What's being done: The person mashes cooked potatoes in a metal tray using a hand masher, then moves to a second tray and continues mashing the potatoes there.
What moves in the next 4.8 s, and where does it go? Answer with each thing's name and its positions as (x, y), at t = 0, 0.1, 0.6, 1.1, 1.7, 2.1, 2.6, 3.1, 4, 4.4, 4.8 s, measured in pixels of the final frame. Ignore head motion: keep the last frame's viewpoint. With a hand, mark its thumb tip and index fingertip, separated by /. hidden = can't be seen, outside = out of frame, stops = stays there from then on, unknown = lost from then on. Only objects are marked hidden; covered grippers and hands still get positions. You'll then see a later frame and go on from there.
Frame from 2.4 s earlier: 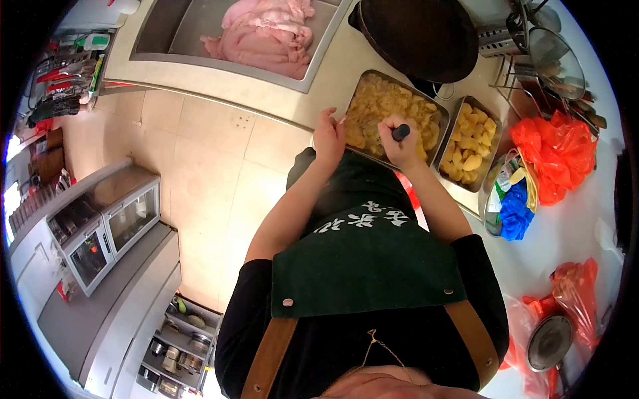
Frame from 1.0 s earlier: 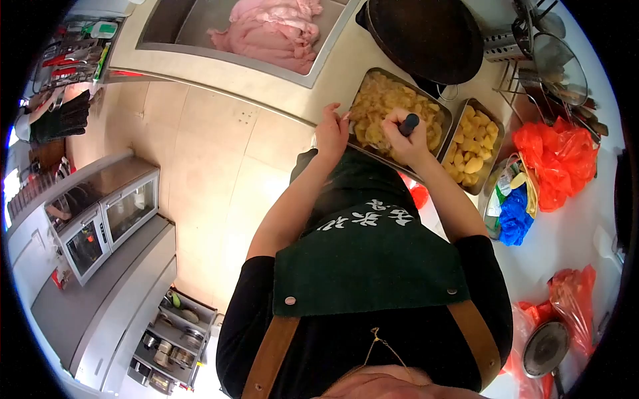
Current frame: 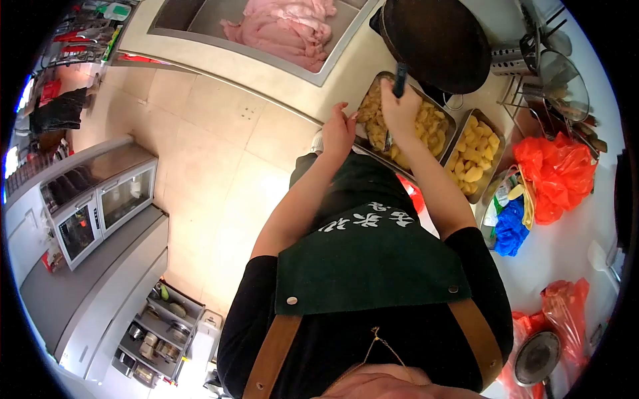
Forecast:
black-handled metal potato masher: (394, 108) (408, 112) (389, 110) (381, 118) (388, 91) (405, 87) (417, 109) (435, 106) (435, 106) (438, 114) (435, 131)
right hand: (385, 80)/(389, 93) (399, 85)/(404, 97) (376, 97)/(382, 107) (364, 110)/(371, 119) (373, 78)/(378, 89) (405, 61)/(408, 74) (436, 75)/(440, 88) (459, 79)/(460, 93) (434, 87)/(434, 99) (442, 92)/(442, 104) (433, 116)/(433, 128)

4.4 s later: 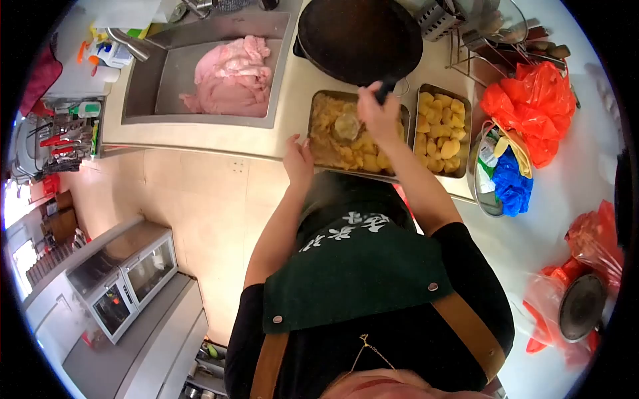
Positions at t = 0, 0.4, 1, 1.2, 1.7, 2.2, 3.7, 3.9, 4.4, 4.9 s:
black-handled metal potato masher: (365, 111) (377, 127) (407, 136) (401, 131) (383, 111) (368, 113) (357, 143) (395, 137) (416, 139) (410, 116)
right hand: (361, 89)/(366, 99) (369, 114)/(374, 124) (414, 120)/(415, 129) (398, 117)/(402, 126) (373, 101)/(381, 114) (354, 106)/(360, 115) (342, 142)/(351, 144) (391, 110)/(395, 119) (421, 118)/(423, 131) (415, 90)/(416, 102)

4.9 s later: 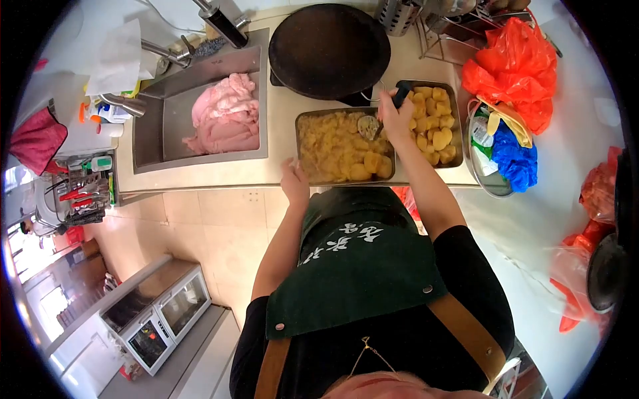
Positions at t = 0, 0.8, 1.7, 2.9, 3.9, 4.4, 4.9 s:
black-handled metal potato masher: (383, 118) (390, 132) (396, 133) (393, 147) (396, 124) (394, 128) (387, 125)
left hand: (297, 165)/(292, 159) (259, 162)/(277, 154) (297, 167)/(289, 165) (296, 167)/(284, 160) (294, 159)/(280, 156) (295, 158)/(282, 155) (299, 154)/(288, 156)
right hand: (382, 91)/(386, 102) (400, 103)/(403, 112) (408, 105)/(409, 109) (401, 109)/(403, 121) (405, 96)/(406, 93) (389, 110)/(385, 105) (390, 110)/(387, 106)

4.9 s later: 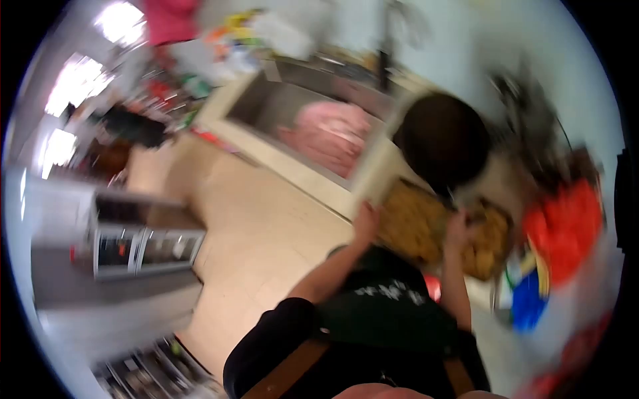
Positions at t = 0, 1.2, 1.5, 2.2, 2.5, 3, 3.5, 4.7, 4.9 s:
black-handled metal potato masher: (455, 225) (455, 211) (451, 214) (450, 212) (449, 203) (438, 193) (446, 228) (448, 236) (437, 234)
right hand: (465, 215)/(463, 210) (460, 192)/(459, 203) (447, 202)/(449, 215) (449, 198)/(452, 210) (455, 181)/(455, 192) (443, 170)/(443, 180) (452, 211)/(452, 222) (455, 214)/(455, 226) (438, 219)/(440, 231)

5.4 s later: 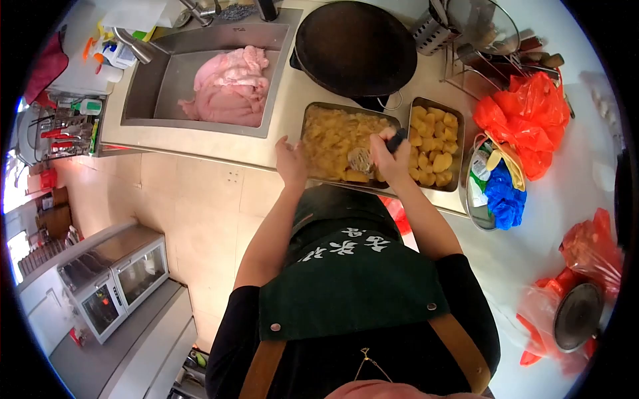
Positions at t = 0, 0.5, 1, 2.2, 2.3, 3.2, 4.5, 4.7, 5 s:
black-handled metal potato masher: (376, 156) (367, 169) (372, 163) (383, 131) (381, 116) (377, 147) (397, 155) (391, 149) (393, 155)
right hand: (372, 137)/(380, 149) (360, 159)/(370, 169) (367, 147)/(375, 160) (379, 105)/(386, 118) (378, 94)/(384, 106) (369, 134)/(378, 148) (396, 135)/(400, 148) (390, 131)/(393, 146) (389, 137)/(393, 151)

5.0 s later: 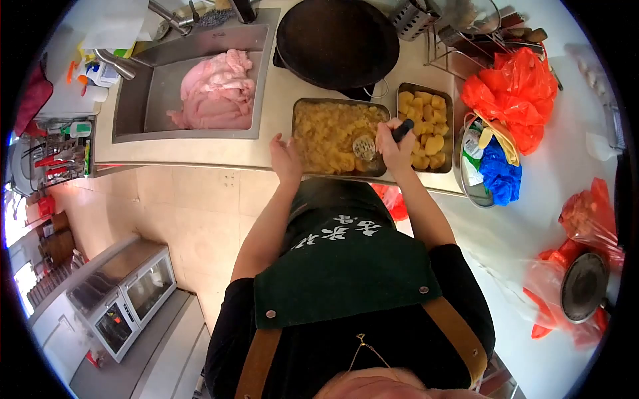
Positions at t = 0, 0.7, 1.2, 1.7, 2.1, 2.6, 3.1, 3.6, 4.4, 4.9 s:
black-handled metal potato masher: (383, 143) (374, 147) (354, 149) (345, 151) (367, 144) (361, 125) (380, 136) (390, 133) (395, 131) (398, 154)
right hand: (378, 126)/(383, 138) (366, 132)/(375, 144) (341, 147)/(350, 152) (333, 144)/(342, 153) (360, 129)/(371, 141) (354, 107)/(366, 121) (382, 114)/(386, 124) (402, 108)/(404, 117) (411, 105)/(413, 113) (416, 129)/(418, 137)

